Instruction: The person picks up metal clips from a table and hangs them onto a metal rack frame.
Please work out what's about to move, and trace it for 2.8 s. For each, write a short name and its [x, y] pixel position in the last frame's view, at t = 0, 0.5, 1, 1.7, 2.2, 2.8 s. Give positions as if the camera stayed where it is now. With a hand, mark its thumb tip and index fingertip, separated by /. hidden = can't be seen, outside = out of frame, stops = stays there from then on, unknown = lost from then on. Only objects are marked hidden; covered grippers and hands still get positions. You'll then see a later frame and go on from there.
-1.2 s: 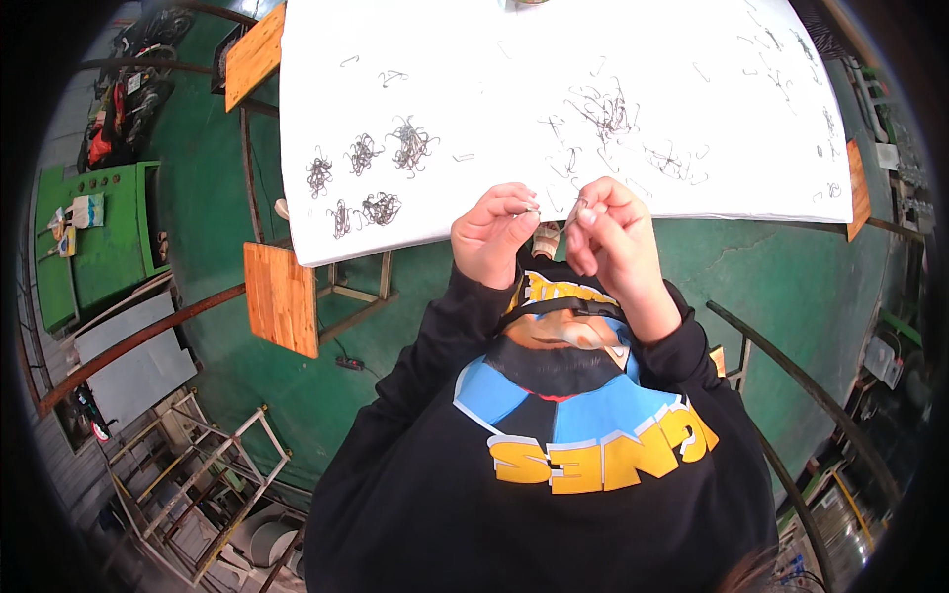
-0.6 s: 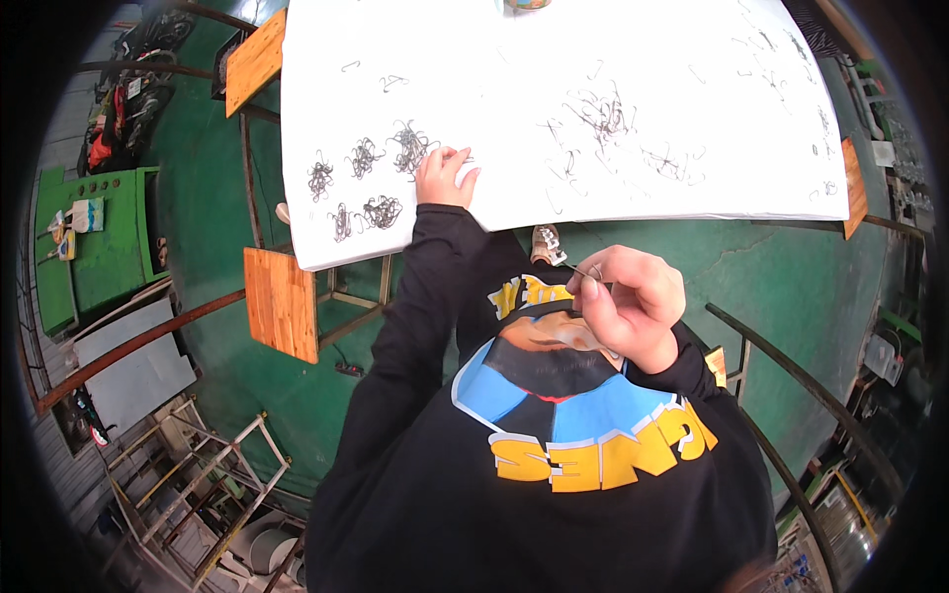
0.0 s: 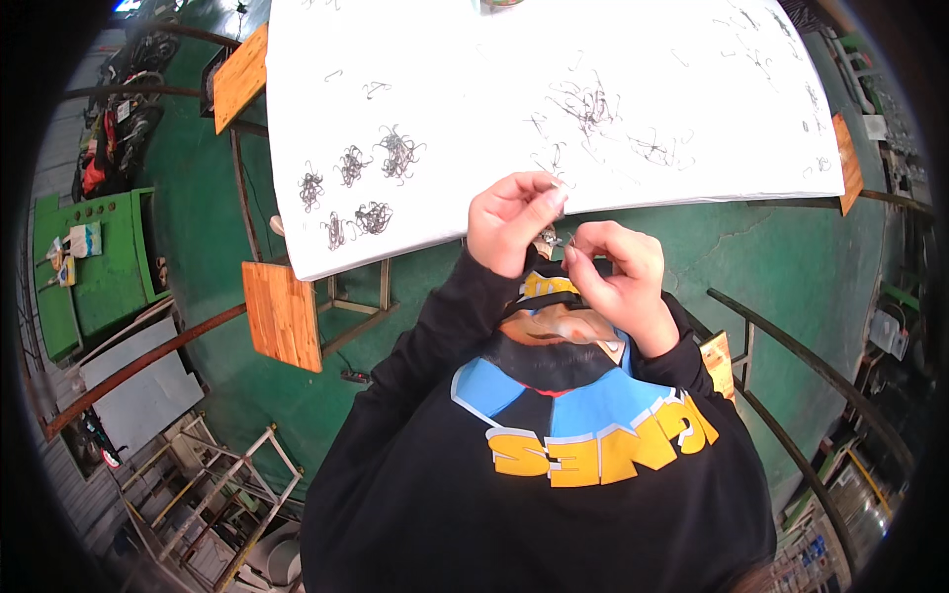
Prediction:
small dark metal clip: [571, 243] [562, 231] [549, 245] [566, 214] hidden hidden
small dark metal clip: [558, 184] [560, 230] [542, 246] [566, 214] hidden hidden
small dark metal clip: hidden hidden hidden [624, 219] [625, 315] [562, 548]
left hand: [549, 194]/[554, 185] [565, 240]/[555, 228] [552, 253]/[545, 245] [568, 228]/[564, 218] [594, 294]/[604, 288] [563, 509]/[573, 521]
right hand: [572, 251]/[576, 246] [581, 205]/[579, 198] [564, 107]/[564, 109] [625, 222]/[617, 220] [617, 318]/[626, 321] [560, 544]/[563, 558]

